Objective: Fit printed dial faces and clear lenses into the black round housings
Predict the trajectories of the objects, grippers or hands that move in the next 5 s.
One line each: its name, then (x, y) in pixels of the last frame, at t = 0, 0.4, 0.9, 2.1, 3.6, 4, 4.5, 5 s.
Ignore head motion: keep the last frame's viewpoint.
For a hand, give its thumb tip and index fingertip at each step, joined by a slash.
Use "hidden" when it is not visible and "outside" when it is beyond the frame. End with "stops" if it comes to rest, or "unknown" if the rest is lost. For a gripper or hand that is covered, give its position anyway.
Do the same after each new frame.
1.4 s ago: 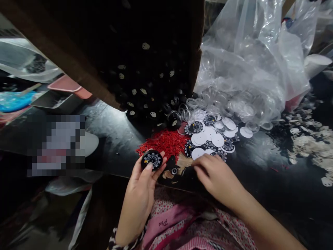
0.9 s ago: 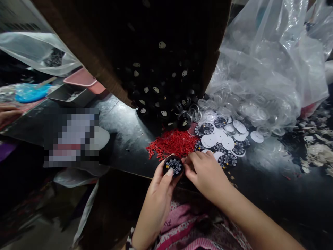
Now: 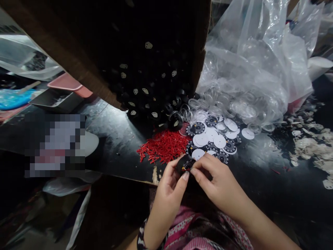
black round housing with printed dial: (184, 165) (185, 170) (188, 167) (189, 163) (149, 208) (156, 206) (117, 215) hidden
left hand: (187, 171)/(186, 161) (188, 174)/(187, 164) (184, 171)/(184, 162) (186, 159)/(192, 157) (135, 213)/(152, 201) (139, 190)/(161, 191) (103, 199)/(126, 201) (110, 190)/(121, 189)
right hand: (194, 169)/(194, 176) (195, 174)/(198, 183) (194, 169)/(192, 174) (199, 172)/(191, 165) (152, 204)/(158, 202) unknown

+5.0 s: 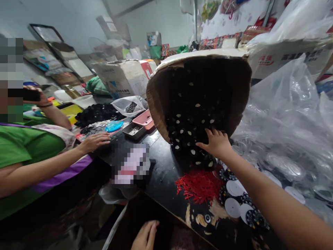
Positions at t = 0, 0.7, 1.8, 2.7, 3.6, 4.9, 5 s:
black round housing: hidden hidden hidden (234, 230) (214, 211) (199, 219) (195, 216)
left hand: (158, 214)/(162, 216) (183, 149)/(179, 145) (178, 126)/(177, 119) (233, 235)/(230, 218) (205, 204)/(212, 196) (199, 221)/(197, 207) (197, 218)/(194, 206)
right hand: (196, 142)/(206, 129) (189, 149)/(197, 135) (229, 216)/(220, 216) (239, 233)/(241, 232) (241, 220)/(232, 207) (214, 208)/(213, 209) (211, 204)/(211, 205)

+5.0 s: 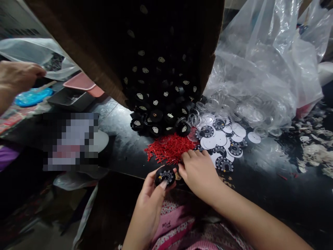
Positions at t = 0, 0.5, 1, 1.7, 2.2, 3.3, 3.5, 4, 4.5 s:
black round housing: (165, 176) (171, 170) (184, 166) (186, 173) (189, 170) (198, 164) (196, 160) (203, 173) (173, 202)
black printed dial face: (166, 176) (172, 170) (185, 166) (188, 169) (190, 172) (198, 164) (196, 160) hidden hidden
clear round lens: hidden hidden hidden hidden hidden (233, 130) (196, 158) hidden hidden
left hand: (167, 177)/(165, 168) (171, 171)/(171, 160) unknown
right hand: (182, 162)/(183, 163) (187, 166)/(187, 167) (194, 169)/(192, 175) (194, 176)/(199, 185) (197, 173)/(193, 173) (230, 132)/(228, 129) (204, 172)/(197, 168) (208, 152)/(208, 167) (193, 165)/(194, 176)

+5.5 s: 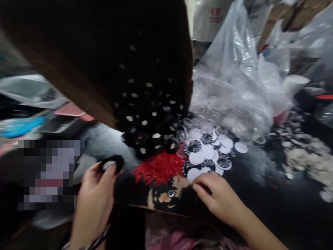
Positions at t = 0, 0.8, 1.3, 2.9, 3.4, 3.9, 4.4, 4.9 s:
black round housing: (111, 165) (178, 182) (180, 186) hidden hidden hidden (177, 185) (181, 198)
black printed dial face: hidden hidden (191, 188) hidden hidden hidden (178, 186) hidden
left hand: (117, 161)/(115, 157) (166, 178)/(178, 175) (172, 188)/(177, 176) unknown
right hand: (200, 181)/(196, 185) (218, 158)/(214, 153) (193, 181)/(188, 177) unknown

